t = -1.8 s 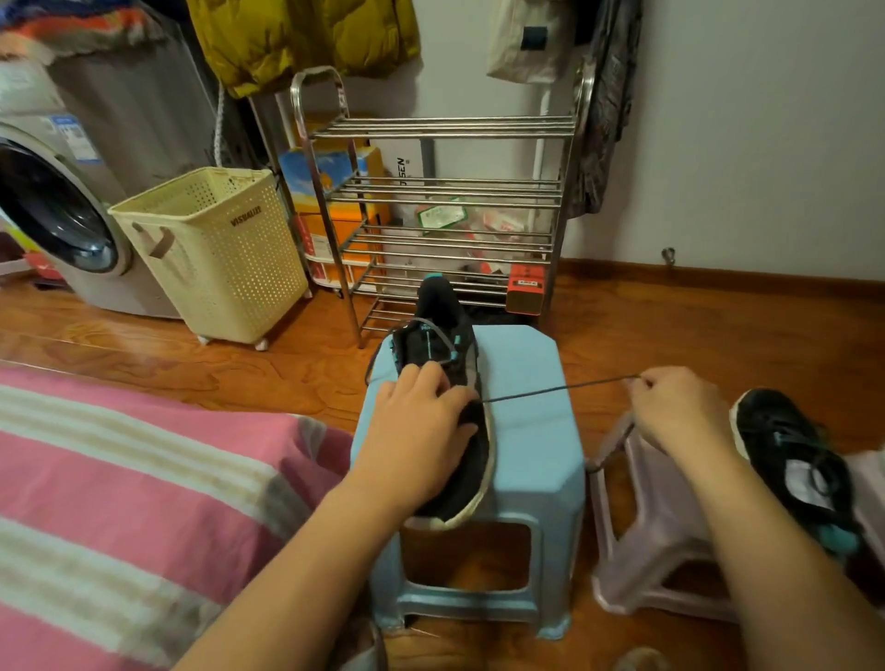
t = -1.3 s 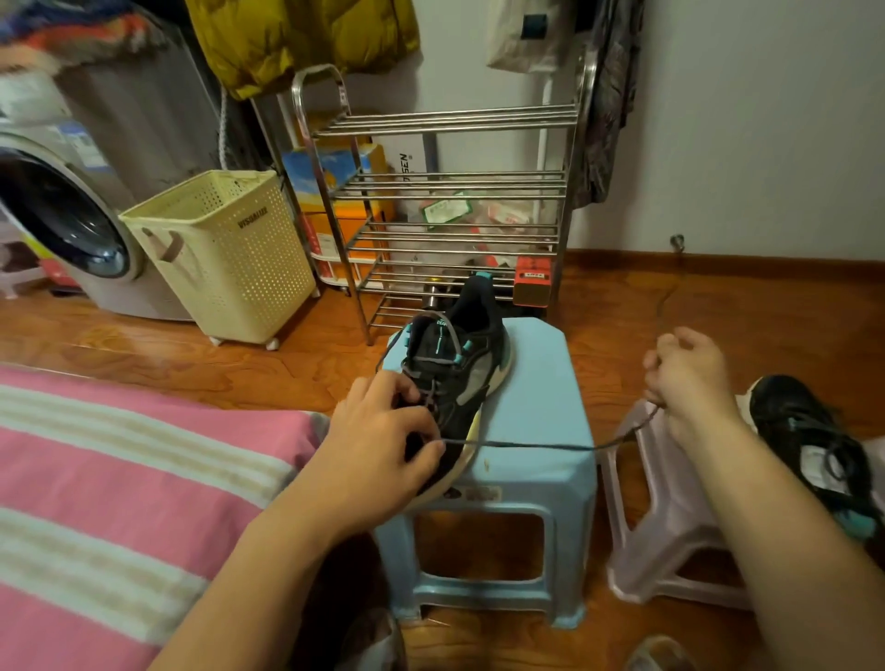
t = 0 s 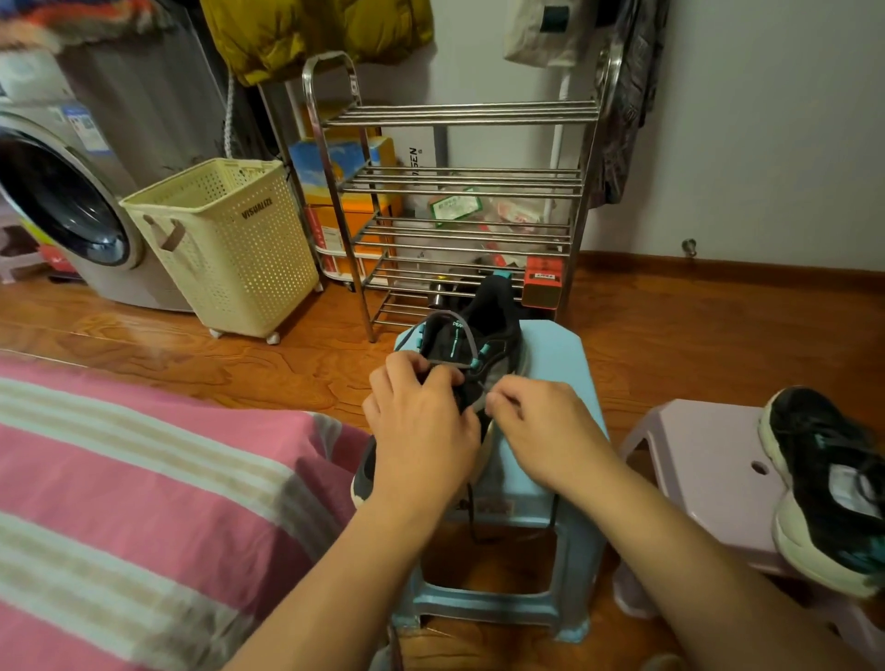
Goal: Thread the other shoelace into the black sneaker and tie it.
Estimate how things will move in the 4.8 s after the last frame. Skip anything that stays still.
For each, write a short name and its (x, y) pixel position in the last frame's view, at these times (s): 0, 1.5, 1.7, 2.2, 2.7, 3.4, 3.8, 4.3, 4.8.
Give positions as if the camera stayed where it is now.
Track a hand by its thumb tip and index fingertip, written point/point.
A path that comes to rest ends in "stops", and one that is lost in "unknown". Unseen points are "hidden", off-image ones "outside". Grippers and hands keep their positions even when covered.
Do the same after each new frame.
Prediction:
black sneaker with teal accents: (467, 387) (468, 417) (464, 420) (477, 406) (437, 401) (475, 421) (513, 436) (504, 440) (504, 440)
dark gray shoelace: (477, 394) (482, 403) (480, 397) (483, 385) (443, 386) (485, 404) (486, 385) (491, 383) (509, 444)
left hand: (470, 409)/(453, 379) (470, 366)/(476, 351) (471, 372)/(479, 361) (451, 373)/(460, 365) (359, 366)/(361, 337) (461, 404)/(448, 410) (244, 358)/(262, 379) (444, 347)/(472, 366) (443, 496)/(455, 499)
right hand: (490, 395)/(490, 416) (488, 381)/(489, 404) (483, 382)/(489, 405) (496, 352)/(485, 328) (499, 354)/(484, 332) (511, 343)/(506, 362) (553, 343)/(552, 370) (537, 319)/(493, 347) (632, 298)/(616, 318)

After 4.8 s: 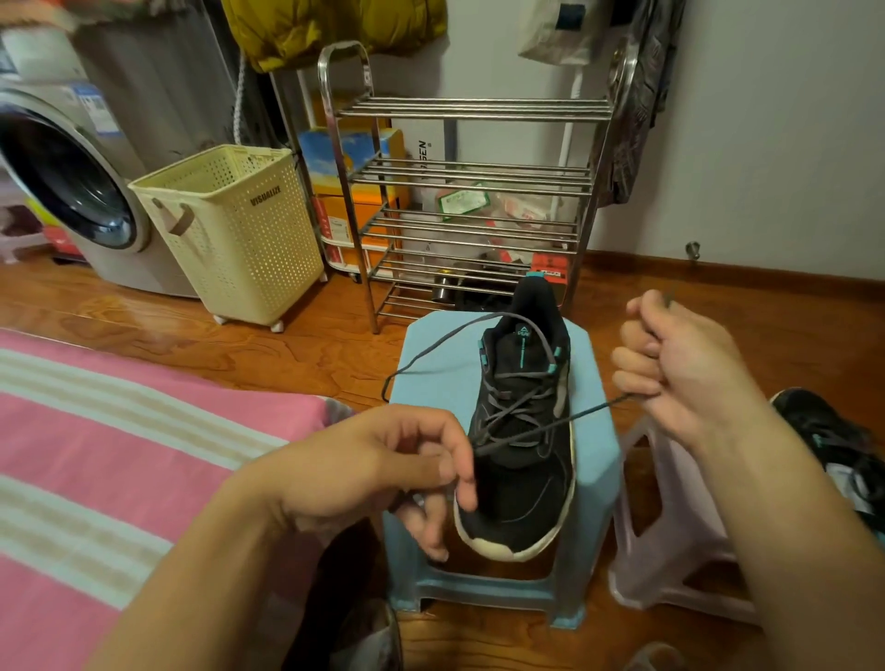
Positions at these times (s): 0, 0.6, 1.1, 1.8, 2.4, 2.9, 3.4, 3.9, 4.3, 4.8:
black sneaker with teal accents: (520, 422) (520, 422) (514, 429) (508, 422) (522, 420) (504, 422) (504, 422) (504, 415) (501, 416) (504, 427)
dark gray shoelace: (523, 429) (456, 418) (510, 403) (501, 389) (530, 381) (503, 392) (509, 386) (470, 366) (501, 386) (503, 387)
left hand: (462, 474)/(473, 478) (452, 371)/(464, 371) (479, 361)/(484, 373) (490, 349)/(481, 348) (507, 349)/(505, 328) (449, 434)/(451, 415) (494, 315)/(503, 317) (310, 362)/(290, 355) (469, 323)/(480, 329) (469, 340)/(489, 355)
right hand: (644, 293)/(629, 312) (459, 384)/(462, 409) (520, 328)/(506, 321) (501, 343)/(484, 319) (580, 282)/(563, 283) (542, 292)/(526, 296) (527, 271)/(514, 257) (531, 336)/(515, 300) (525, 338)/(531, 302) (517, 341)/(516, 339)

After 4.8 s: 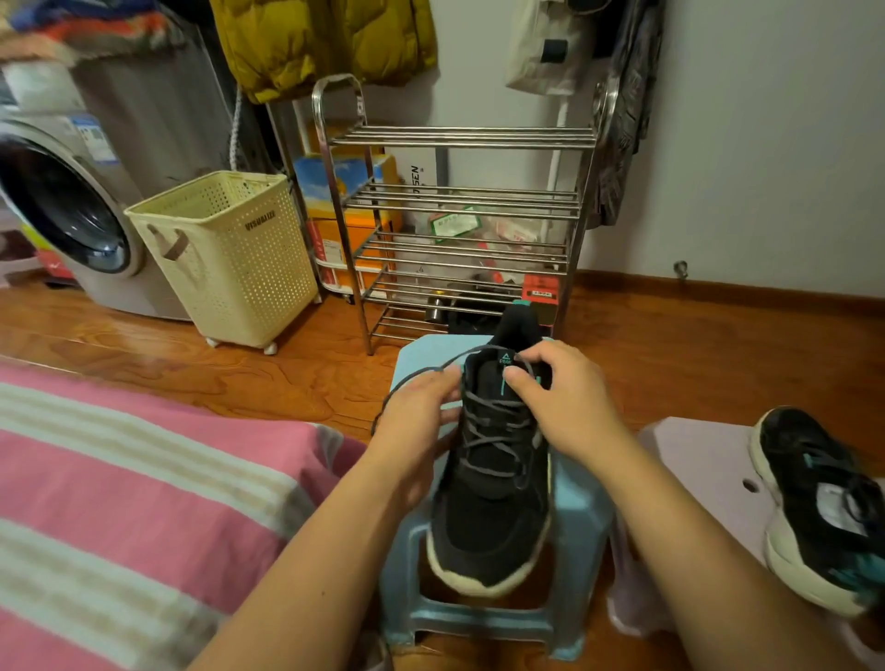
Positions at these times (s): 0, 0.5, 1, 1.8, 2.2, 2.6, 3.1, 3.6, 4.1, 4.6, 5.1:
black sneaker with teal accents: (495, 454) (507, 467) (507, 467) (507, 467) (499, 482) (499, 482) (499, 478) (489, 475) (482, 473) (483, 464) (471, 463)
dark gray shoelace: (494, 412) (504, 411) (481, 424) (488, 422) (470, 400) (468, 401) (464, 400) (461, 391) (457, 391) (472, 419) (463, 405)
left hand: (459, 366)/(479, 380) (405, 380)/(409, 378) (410, 349)/(434, 349) (430, 378)/(438, 366) (454, 391)/(461, 378) (450, 387)/(456, 381) (449, 379)/(459, 378) (451, 371)/(461, 380) (452, 368)/(462, 399) (459, 376)/(459, 397) (452, 356)/(467, 363)
right hand: (507, 366)/(506, 364) (653, 317)/(631, 324) (496, 425)/(487, 440) (495, 358)/(483, 343) (469, 384)/(474, 399) (472, 395)/(474, 418) (467, 386)/(477, 417) (466, 380)/(470, 388) (458, 378)/(469, 385) (463, 393)/(472, 406) (463, 370)/(472, 381)

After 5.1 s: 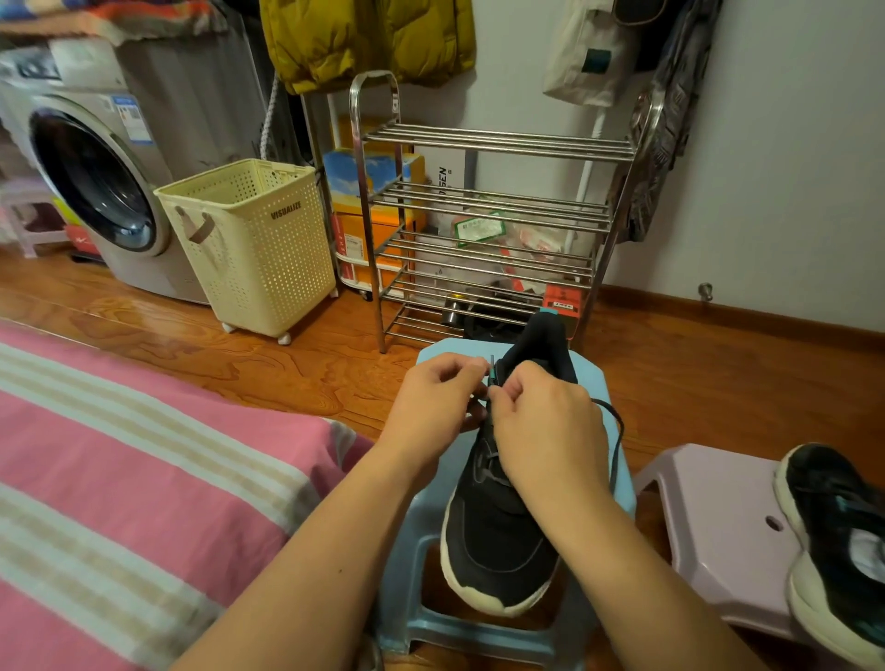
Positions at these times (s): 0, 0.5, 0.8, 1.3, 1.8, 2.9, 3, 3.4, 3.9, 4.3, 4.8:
black sneaker with teal accents: (495, 477) (505, 468) (514, 430) (508, 424) (507, 424) (515, 425) (515, 425) (517, 430) (517, 432) (518, 431) (517, 447)
dark gray shoelace: (488, 415) (487, 415) (492, 402) (480, 388) (504, 393) (519, 417) (515, 409) (536, 401) (529, 412) (529, 411) (532, 419)
left hand: (481, 363)/(495, 372) (234, 300)/(233, 297) (410, 343)/(416, 384) (314, 357)/(314, 383) (445, 362)/(465, 377) (456, 380)/(469, 373) (472, 350)/(488, 334) (523, 354)/(531, 327) (521, 359)/(530, 331) (521, 357)/(530, 329) (518, 370)/(522, 323)
right hand: (493, 379)/(501, 391) (529, 381)/(499, 387) (585, 383)/(552, 335) (538, 405)/(550, 358) (534, 419)/(543, 378) (687, 377)/(661, 371) (626, 375)/(604, 368) (551, 363)/(546, 365) (544, 359)/(538, 363) (546, 360)/(538, 363) (539, 350)/(538, 341)

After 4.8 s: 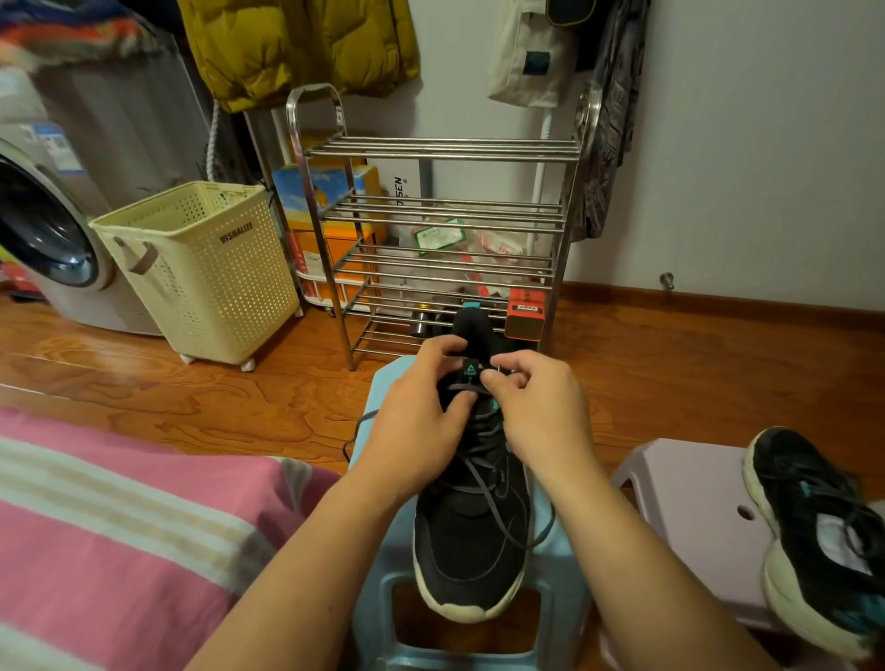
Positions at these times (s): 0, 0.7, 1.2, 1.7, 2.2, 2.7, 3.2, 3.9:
black sneaker with teal accents: (473, 470) (473, 462) (471, 468) (472, 467) (462, 474) (486, 473) (487, 470) (490, 464)
dark gray shoelace: (481, 443) (481, 420) (473, 413) (469, 424) (460, 427) (484, 427) stops
left hand: (467, 389)/(467, 339) (461, 378)/(468, 343) (429, 351)/(446, 340) (450, 379)/(456, 350) (432, 365)/(450, 367) (460, 414)/(444, 364) (468, 403)/(449, 361) (467, 419)/(451, 413)
right hand: (488, 366)/(486, 356) (543, 355)/(531, 391) (562, 330)/(541, 349) (479, 365)/(473, 357) (450, 362)/(483, 387) (486, 421)/(491, 371) (522, 391)/(518, 413) (521, 426)/(507, 391)

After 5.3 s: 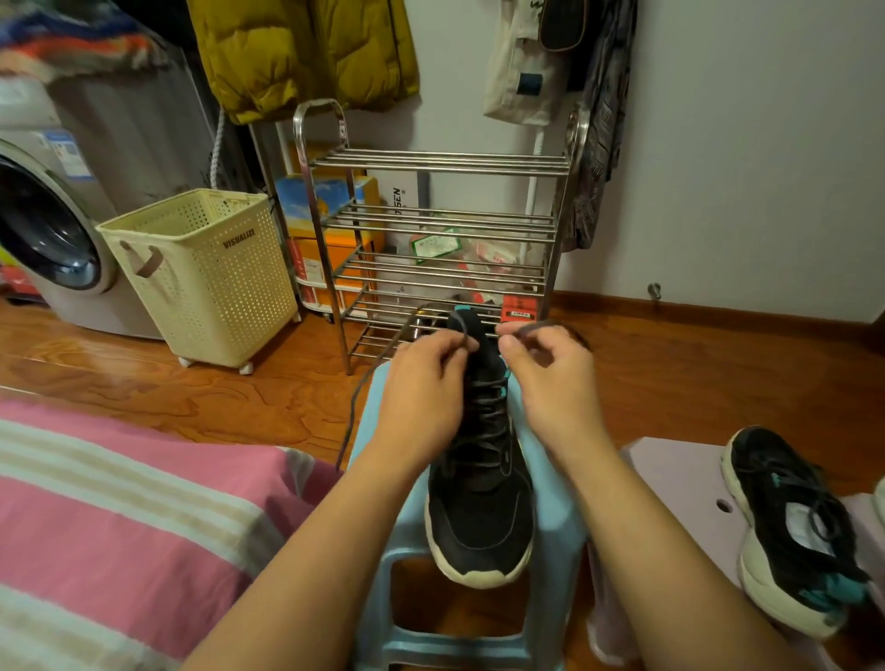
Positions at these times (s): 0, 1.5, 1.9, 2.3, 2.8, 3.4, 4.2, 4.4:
dark gray shoelace: (484, 394) (485, 386) (468, 386) (470, 396) (472, 399) (487, 391) (472, 393) (472, 377)
left hand: (463, 344)/(479, 345) (454, 374)/(455, 371) (285, 376)/(325, 379) (390, 377)/(390, 407) (426, 378)/(441, 387) (463, 337)/(478, 338) (464, 384)/(467, 379) (450, 361)/(451, 348)
right hand: (505, 335)/(495, 330) (527, 298)/(516, 296) (563, 347)/(554, 344) (553, 344)/(526, 337) (519, 357)/(494, 364) (530, 352)/(515, 359) (464, 373)/(452, 370) (472, 352)/(457, 346)

